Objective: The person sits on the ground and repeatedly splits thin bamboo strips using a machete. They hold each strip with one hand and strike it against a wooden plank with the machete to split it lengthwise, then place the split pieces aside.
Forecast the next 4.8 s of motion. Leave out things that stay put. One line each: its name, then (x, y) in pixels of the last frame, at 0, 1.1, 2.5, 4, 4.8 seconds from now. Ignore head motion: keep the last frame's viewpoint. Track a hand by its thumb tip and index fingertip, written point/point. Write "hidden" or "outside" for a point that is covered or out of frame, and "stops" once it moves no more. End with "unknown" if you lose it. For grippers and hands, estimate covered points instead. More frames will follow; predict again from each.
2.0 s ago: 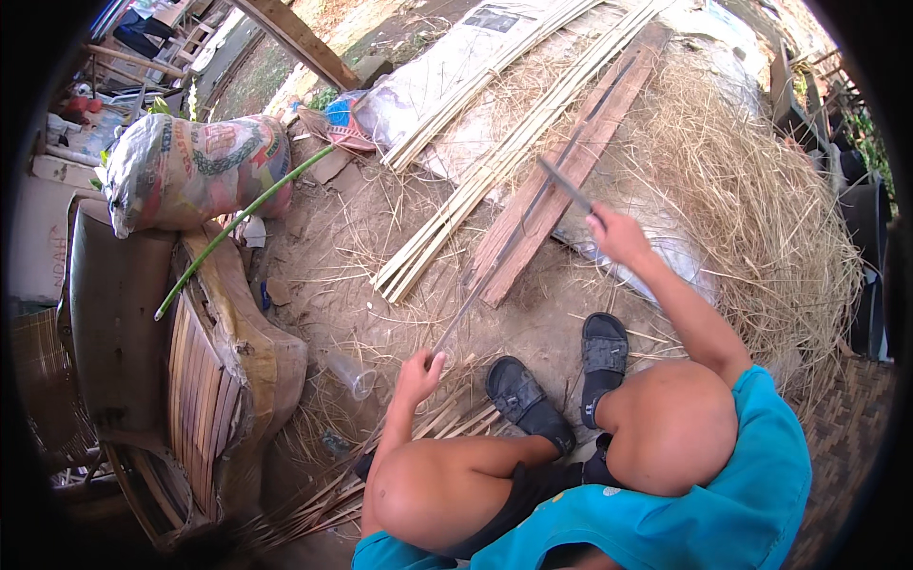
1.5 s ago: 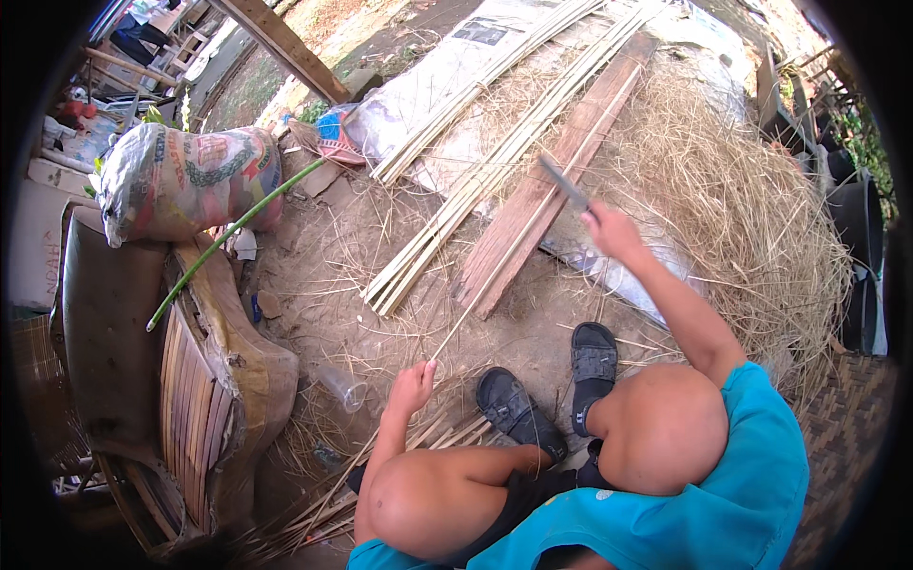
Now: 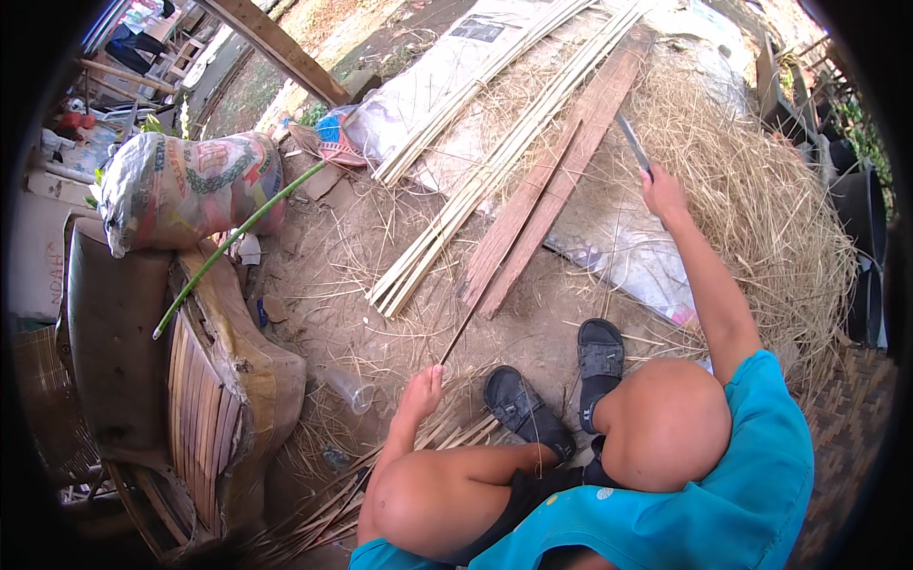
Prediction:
machete with black handle: (639, 154) (552, 232) (511, 298) (581, 222) (586, 222)
thin bamboo strip: (478, 302) (452, 341) (451, 350) (453, 433) hidden
left hand: (440, 361)/(436, 370) (407, 411)/(407, 428) (455, 337)/(451, 360) (448, 432)/(435, 438) (395, 466)/(382, 462)
right hand: (634, 173)/(640, 175) (583, 225)/(586, 210) (556, 273)/(557, 259) (592, 246)/(593, 232) (596, 247)/(599, 233)

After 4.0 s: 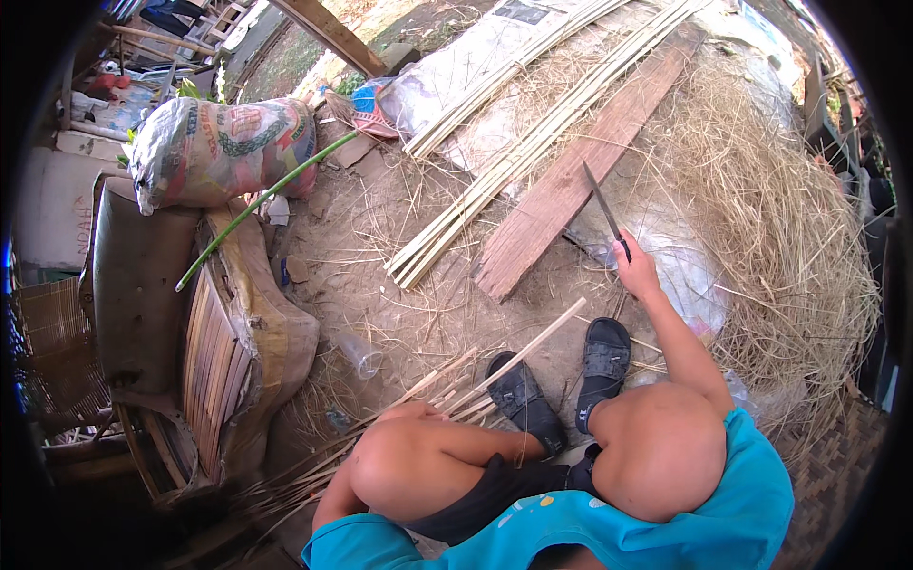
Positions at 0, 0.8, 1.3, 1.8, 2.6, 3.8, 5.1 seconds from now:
machete with black handle: (609, 217) (615, 217) (614, 219) (609, 222) (625, 246) (500, 332) (577, 254)
thin bamboo strip: hidden hidden hidden (546, 130) (509, 38) (607, 158) (591, 170)
left hand: (449, 406)/(436, 410) (392, 432)/(381, 426) (404, 258)/(405, 258) (438, 243)/(432, 241) (386, 163)/(382, 173) (604, 161)/(596, 166) (560, 187)/(546, 185)
right hand: (617, 243)/(621, 229) (622, 244)/(627, 230) (619, 246)/(626, 233) (615, 253)/(622, 240) (611, 267)/(620, 258) (558, 363)/(552, 356) (569, 278)/(573, 276)

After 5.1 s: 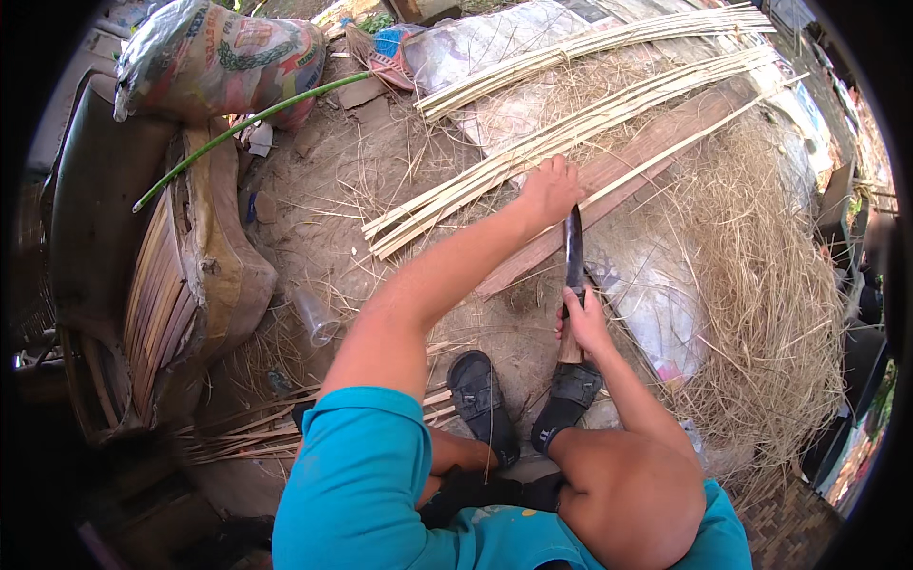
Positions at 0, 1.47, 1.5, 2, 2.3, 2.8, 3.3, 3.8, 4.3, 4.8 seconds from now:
machete with black handle: (575, 268) (648, 223) (618, 219) (569, 247) (640, 229) (631, 229) (682, 220) (716, 213) (533, 273) (643, 218)
thin bamboo strip: (613, 188) (617, 209) (608, 202) (601, 189) (579, 226) (560, 271) (543, 231) (543, 230) (527, 229) (513, 251)
left hand: (577, 195)/(562, 188) (445, 302)/(434, 318) (442, 304)/(431, 318) (430, 317)/(415, 333) (346, 356)/(335, 374) (448, 344)/(439, 341) (429, 310)/(419, 315) (404, 326)/(392, 334) (381, 334)/(373, 348) (372, 344)/(364, 349)
right hand: (561, 291)/(563, 289) (623, 251)/(633, 244) (619, 249)/(629, 242) (597, 271)/(605, 257) (630, 259)/(637, 245) (631, 255)/(641, 242) (678, 247)/(683, 237) (708, 226)/(712, 231) (583, 268)/(589, 246) (644, 245)/(651, 235)

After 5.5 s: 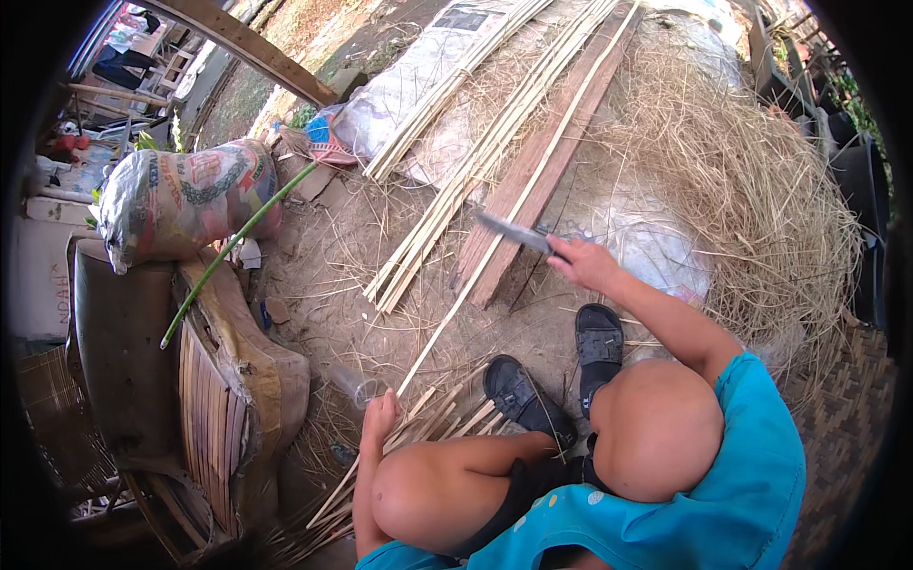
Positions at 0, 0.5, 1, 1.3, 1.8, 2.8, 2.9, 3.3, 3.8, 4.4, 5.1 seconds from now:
machete with black handle: (529, 239) (589, 173) (503, 276) (641, 135) (580, 166) (508, 267) (537, 217) (511, 274) (529, 242) (564, 175) (520, 253)
thin bamboo strip: (482, 265) (478, 271) (481, 277) (471, 298) (467, 309) (469, 298) (465, 309) (462, 320) (448, 324) (440, 366) (437, 356)
left hand: (394, 386)/(402, 411) (411, 374)/(409, 392) (442, 341)/(435, 350) (425, 366)/(420, 374) (441, 354)/(438, 369) (450, 329)/(452, 348) (447, 351)/(447, 364) (461, 335)/(451, 341) (445, 328)/(442, 346) (428, 375)/(426, 387) (432, 357)/(434, 384)
right hand: (554, 266)/(555, 248) (593, 204)/(596, 195) (529, 299)/(524, 273) (630, 154)/(640, 152) (587, 190)/(595, 183) (543, 262)/(541, 242) (563, 237)/(562, 219) (547, 288)/(539, 265) (546, 294)/(543, 270) (578, 199)/(584, 192) (545, 274)/(545, 252)

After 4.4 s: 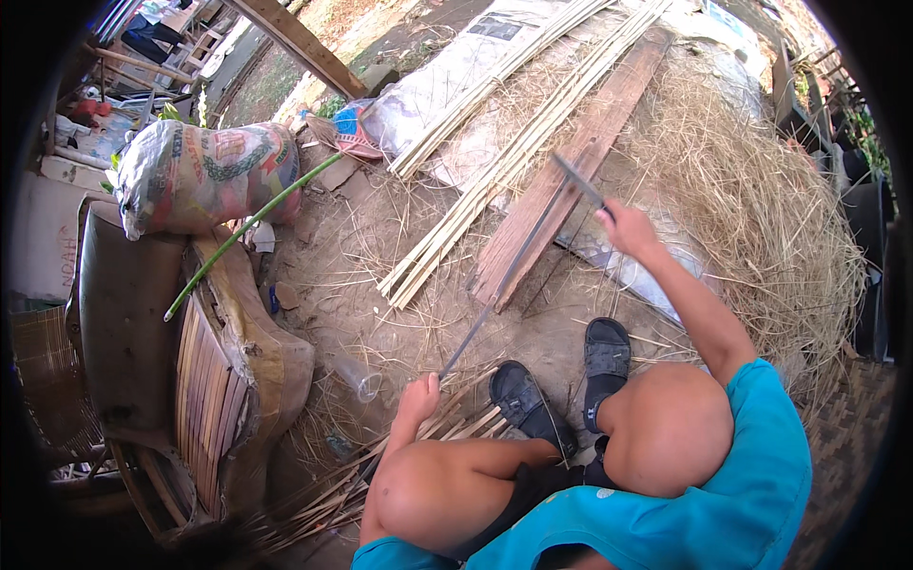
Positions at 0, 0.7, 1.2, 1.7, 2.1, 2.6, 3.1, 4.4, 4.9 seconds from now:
machete with black handle: (588, 190) (539, 262) (643, 170) (602, 191) (606, 200) (584, 227) (583, 233) (483, 325) (502, 336)
thin bamboo strip: (448, 366) (447, 357) (425, 387) (444, 376) (439, 372) (434, 361) hidden hidden hidden
left hand: (436, 374)/(432, 386) (441, 357)/(440, 384) (438, 363)/(439, 381) (466, 346)/(457, 353) (461, 342)/(456, 357) (456, 336)/(446, 349) (392, 387)/(386, 376) (556, 182)/(551, 191) (590, 171)/(582, 179)
right hand: (599, 214)/(605, 207) (561, 284)/(562, 263) (643, 190)/(648, 188) (608, 215)/(613, 209) (613, 221)/(618, 214) (600, 247)/(604, 232) (597, 263)/(600, 246) (546, 355)/(538, 342) (557, 340)/(549, 333)

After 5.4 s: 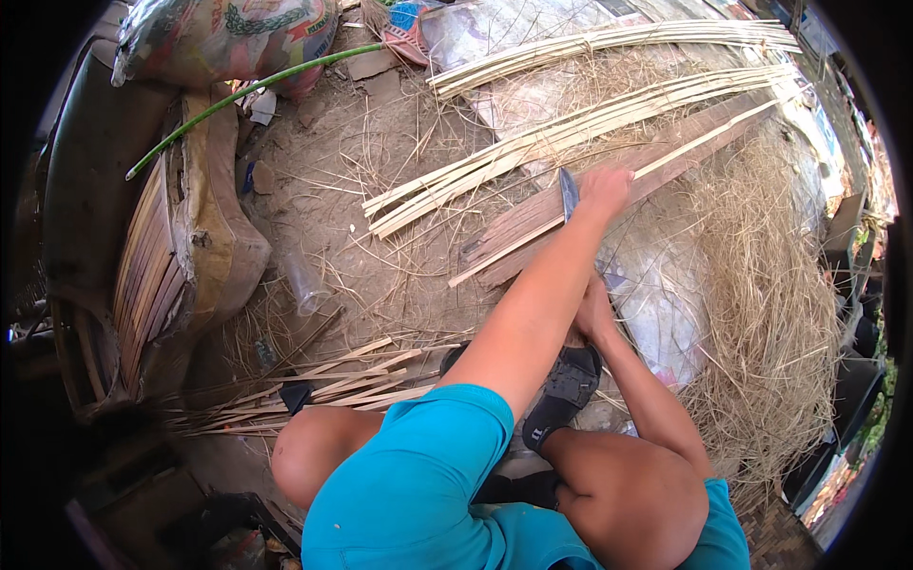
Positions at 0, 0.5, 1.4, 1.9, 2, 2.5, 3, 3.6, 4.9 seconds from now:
machete with black handle: (571, 207) (450, 336) (669, 206) (731, 186) (725, 184) (549, 267) (665, 207) (533, 261) (488, 310)
thin bamboo strip: (632, 177) (631, 176) (627, 188) (570, 205) (558, 196) (501, 143) (604, 188) (569, 208) (538, 229)
left hand: (631, 178)/(622, 182) (639, 181)/(622, 188) (427, 294)/(418, 299) (324, 329)/(322, 344) (345, 317)/(344, 333) (276, 306)/(277, 320) (455, 289)/(439, 296) (438, 294)/(427, 312) (406, 333)/(395, 342)
right hand: (559, 281)/(557, 275) (501, 367)/(501, 338) (667, 229)/(672, 226) (722, 205)/(734, 203) (711, 208)/(726, 200) (566, 319)/(577, 282) (663, 250)/(675, 228) (594, 266)/(603, 256) (540, 319)/(543, 294)

